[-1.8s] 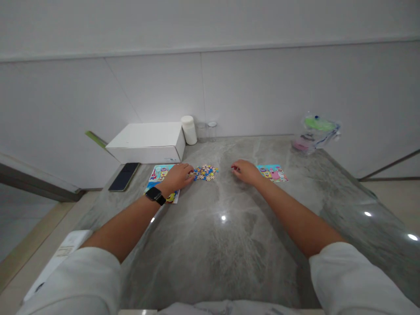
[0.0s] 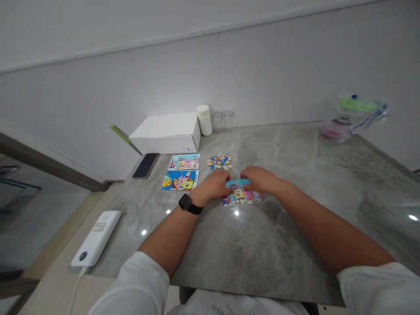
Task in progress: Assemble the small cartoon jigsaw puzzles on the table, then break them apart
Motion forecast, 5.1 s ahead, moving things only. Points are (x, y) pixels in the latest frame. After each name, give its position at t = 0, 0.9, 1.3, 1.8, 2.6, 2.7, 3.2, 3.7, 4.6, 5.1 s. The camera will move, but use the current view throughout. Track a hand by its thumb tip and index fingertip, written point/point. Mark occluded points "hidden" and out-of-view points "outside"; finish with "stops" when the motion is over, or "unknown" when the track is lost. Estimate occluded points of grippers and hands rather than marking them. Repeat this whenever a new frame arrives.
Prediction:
pink and turquoise cartoon jigsaw puzzle: (241, 193) (242, 202) (241, 204) (242, 204) (242, 205) (242, 205) (243, 205) (242, 204) (237, 203) (236, 205)
left hand: (232, 190)/(229, 182) (234, 193)/(233, 193) (234, 191)/(236, 191) (240, 195)/(237, 188) (234, 183)/(235, 180) (235, 183)/(236, 179) (240, 189)/(239, 185) (231, 185)/(231, 184) (219, 190)/(217, 188) (228, 224)/(229, 214)
right hand: (244, 188)/(242, 181) (245, 187)/(241, 188) (242, 186)/(240, 187) (255, 195)/(249, 190) (258, 195)/(255, 195) (256, 192)/(253, 192) (245, 187)/(243, 185) (251, 192)/(249, 189) (237, 209)/(236, 206) (238, 219)/(235, 211)

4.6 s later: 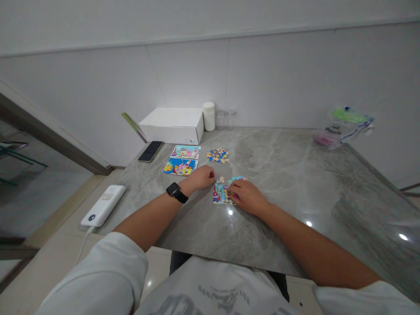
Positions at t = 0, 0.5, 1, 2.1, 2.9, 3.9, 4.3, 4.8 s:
left hand: (214, 179)/(213, 178) (219, 206)/(220, 199) (217, 194)/(217, 194) (213, 170)/(214, 172) (212, 182)/(213, 183) (214, 191)/(215, 187) (212, 191)/(212, 190) (215, 183)/(218, 183)
right hand: (228, 196)/(228, 194) (228, 204)/(226, 197) (226, 201)/(226, 197) (227, 174)/(227, 175) (215, 189)/(217, 184) (228, 185)/(226, 183) (225, 190)/(224, 187) (220, 185)/(220, 185)

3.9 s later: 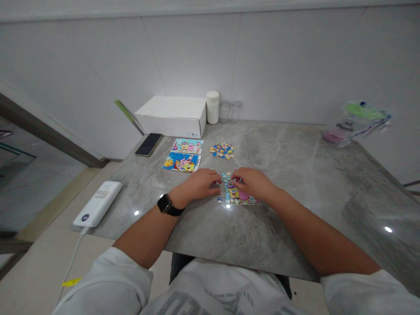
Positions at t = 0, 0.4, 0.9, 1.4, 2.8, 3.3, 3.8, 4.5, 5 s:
left hand: (219, 190)/(220, 185) (217, 189)/(216, 188) (220, 181)/(223, 181) (225, 178)/(226, 173) (233, 198)/(236, 190) (234, 191)/(237, 191) (240, 193)/(235, 194) (240, 186)/(236, 188) (240, 183)/(236, 183)
right hand: (234, 183)/(232, 181) (230, 188)/(229, 185) (226, 183)/(225, 183) (231, 174)/(230, 177) (257, 200)/(252, 194) (247, 195)/(246, 191) (245, 191)/(243, 190) (242, 186)/(241, 187) (244, 185)/(241, 186)

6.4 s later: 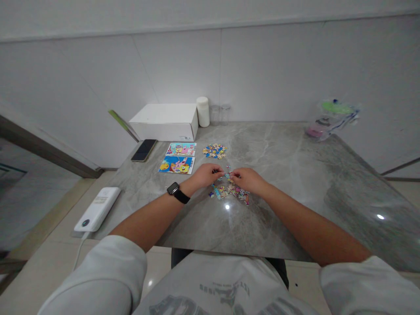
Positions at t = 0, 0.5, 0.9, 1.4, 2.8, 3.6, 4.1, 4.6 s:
left hand: (224, 175)/(223, 177) (209, 176)/(218, 169) (208, 181)/(210, 179) (211, 187)/(216, 185) (215, 184)/(218, 182) (215, 179)/(215, 180) (215, 179)/(215, 180) (216, 175)/(215, 175)
right hand: (231, 178)/(232, 182) (225, 183)/(222, 180) (227, 178)/(227, 179) (222, 198)/(218, 190) (225, 181)/(224, 182) (221, 182)/(222, 182) (225, 179)/(226, 178) (222, 176)/(222, 177)

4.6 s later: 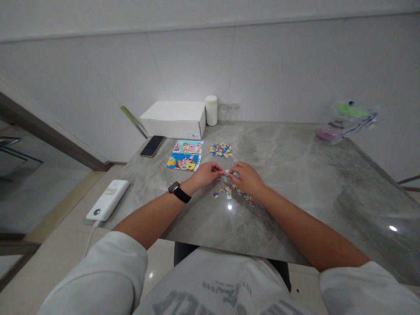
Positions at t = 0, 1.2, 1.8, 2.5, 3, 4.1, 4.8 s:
pink and turquoise cartoon jigsaw puzzle: (230, 186) (230, 184) (240, 183) (239, 183) (240, 183) (247, 182) (247, 182)
left hand: (222, 173)/(221, 174) (219, 183)/(221, 184) (229, 193)/(228, 191) (224, 188)/(226, 189) (227, 190)/(225, 190) (248, 187)/(250, 186) (245, 179)/(242, 180)
right hand: (228, 175)/(228, 175) (231, 182)/(229, 181) (251, 193)/(252, 191) (255, 194)/(253, 191) (254, 194)/(253, 189) (258, 190)/(258, 190) (255, 180)/(255, 181)

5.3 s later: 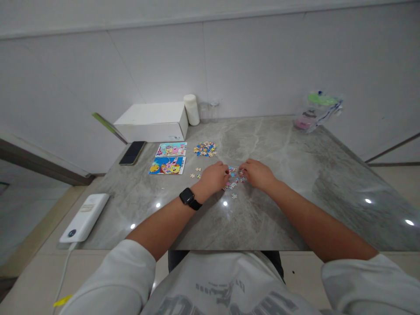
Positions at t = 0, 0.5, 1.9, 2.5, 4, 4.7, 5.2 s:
pink and turquoise cartoon jigsaw puzzle: (232, 179) (231, 176) (226, 178) (217, 179) (219, 181) (225, 182) (222, 183)
left hand: (229, 175)/(228, 175) (231, 184)/(231, 183) (229, 167)/(229, 168) (203, 166)/(205, 165) (202, 195)/(205, 187) (214, 188)/(218, 179) (210, 198)/(215, 172)
right hand: (243, 172)/(239, 172) (241, 184)/(237, 184) (239, 169)/(237, 169) (230, 174)/(229, 174) (243, 184)/(238, 177) (241, 176)/(233, 175) (234, 202)/(230, 178)

